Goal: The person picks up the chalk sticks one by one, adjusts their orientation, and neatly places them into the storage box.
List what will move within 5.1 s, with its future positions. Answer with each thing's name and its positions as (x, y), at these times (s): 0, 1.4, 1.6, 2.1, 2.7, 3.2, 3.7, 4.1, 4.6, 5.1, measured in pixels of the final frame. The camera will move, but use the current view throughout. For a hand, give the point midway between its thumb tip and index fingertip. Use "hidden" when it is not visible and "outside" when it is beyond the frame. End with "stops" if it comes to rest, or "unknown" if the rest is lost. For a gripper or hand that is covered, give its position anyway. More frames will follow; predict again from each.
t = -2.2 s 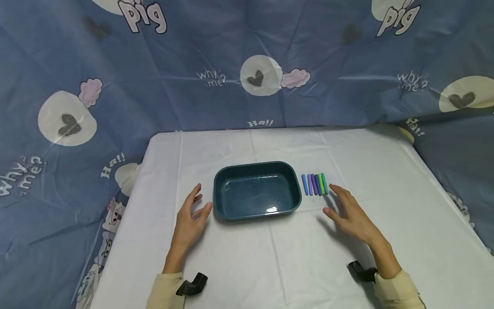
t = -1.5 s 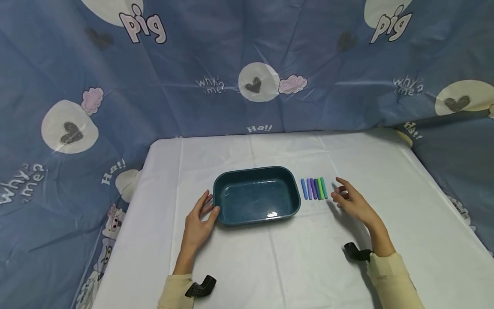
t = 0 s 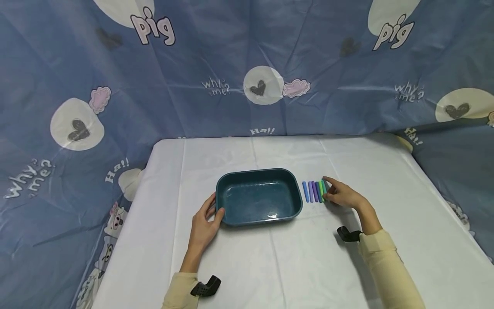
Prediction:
teal chalk stick: (325, 190) (327, 189) (327, 187) (321, 181) (315, 180) (309, 178) (303, 176) (297, 176) (286, 176) (282, 178)
right hand: (318, 187) (320, 185) (321, 181) (315, 176) (308, 174) (302, 172) (296, 170) (291, 170) (280, 169) (276, 172)

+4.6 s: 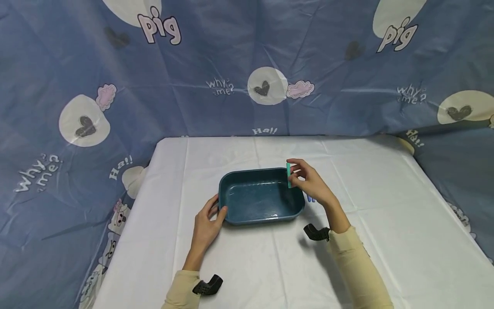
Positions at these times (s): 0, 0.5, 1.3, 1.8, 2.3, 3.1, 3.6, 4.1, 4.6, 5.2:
teal chalk stick: (289, 175) (285, 178) (273, 179) (266, 183) (260, 187) (250, 192) (249, 196) (241, 197) stops
right hand: (283, 169) (279, 171) (266, 173) (259, 178) (254, 181) (244, 187) (241, 191) (233, 192) stops

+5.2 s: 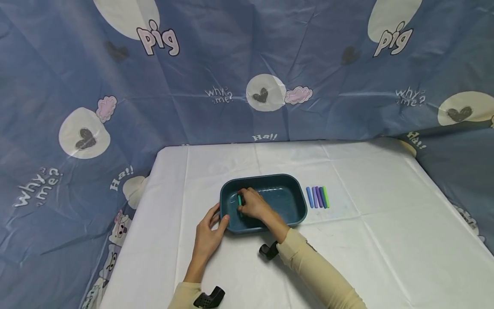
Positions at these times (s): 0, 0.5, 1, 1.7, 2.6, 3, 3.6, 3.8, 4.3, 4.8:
right hand: (232, 200) (232, 199) (233, 197) (241, 192) (252, 188) (255, 187) (263, 185) (265, 184) (269, 184) (279, 178)

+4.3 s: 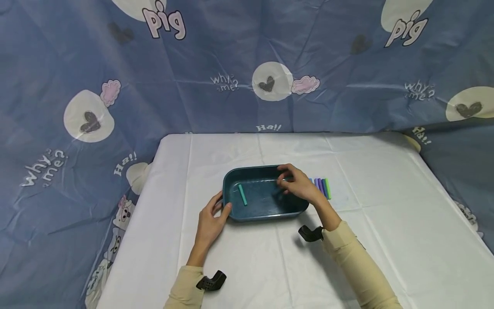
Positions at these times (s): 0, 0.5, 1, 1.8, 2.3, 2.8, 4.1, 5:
right hand: (273, 175) (283, 170) (290, 169) (305, 170) (315, 172) (320, 175) stops

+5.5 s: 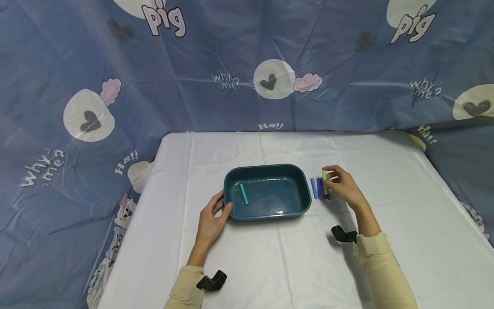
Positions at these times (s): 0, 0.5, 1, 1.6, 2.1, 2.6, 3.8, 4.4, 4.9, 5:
lime green chalk stick: (325, 181) (319, 180) (315, 178) (310, 178) (303, 178) (297, 178) (288, 180) (285, 179) (280, 179) (279, 180)
right hand: (319, 175) (312, 172) (308, 170) (302, 171) (296, 171) (290, 171) (280, 173) (278, 173) (273, 174) (272, 174)

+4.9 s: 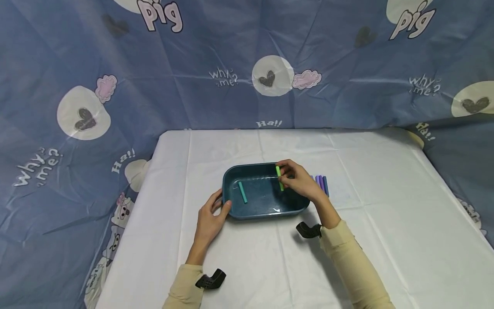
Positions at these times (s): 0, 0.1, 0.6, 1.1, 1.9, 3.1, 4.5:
lime green chalk stick: (279, 178) (278, 178) (273, 180) (268, 181) (262, 183) (254, 188) (248, 190)
right hand: (272, 172) (271, 172) (266, 174) (261, 175) (254, 178) (246, 182) (239, 183)

